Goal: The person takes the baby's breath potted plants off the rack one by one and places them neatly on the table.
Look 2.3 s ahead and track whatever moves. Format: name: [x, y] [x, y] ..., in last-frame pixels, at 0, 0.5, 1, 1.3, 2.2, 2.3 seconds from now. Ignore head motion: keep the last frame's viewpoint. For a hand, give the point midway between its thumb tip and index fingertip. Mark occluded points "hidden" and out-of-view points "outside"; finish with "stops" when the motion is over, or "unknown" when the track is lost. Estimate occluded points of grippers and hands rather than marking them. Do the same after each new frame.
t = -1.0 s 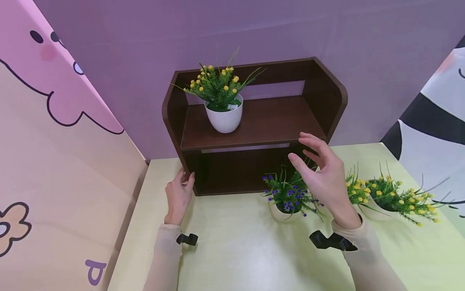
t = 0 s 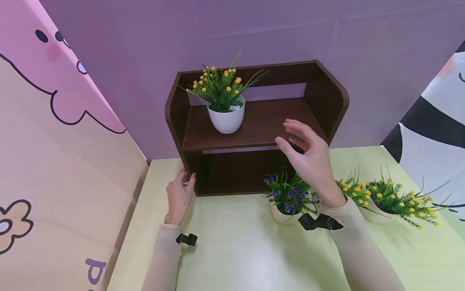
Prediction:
right hand: [288, 133] [274, 126] [259, 118] [252, 117] [243, 116] [242, 115]

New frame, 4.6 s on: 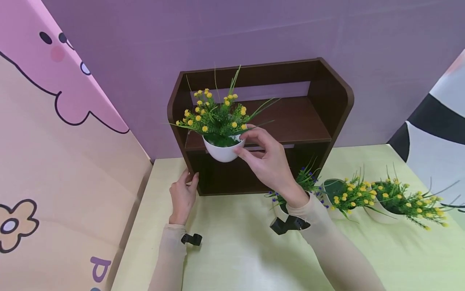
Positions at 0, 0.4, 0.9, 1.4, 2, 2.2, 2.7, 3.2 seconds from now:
yellow-flowered plant in white pot: [221, 129] [223, 145] [226, 163] [228, 174] [232, 182] [233, 184] [234, 188] [233, 194]
right hand: [247, 146] [248, 161] [249, 176] [249, 187] [253, 195] [253, 197] [254, 201] [252, 205]

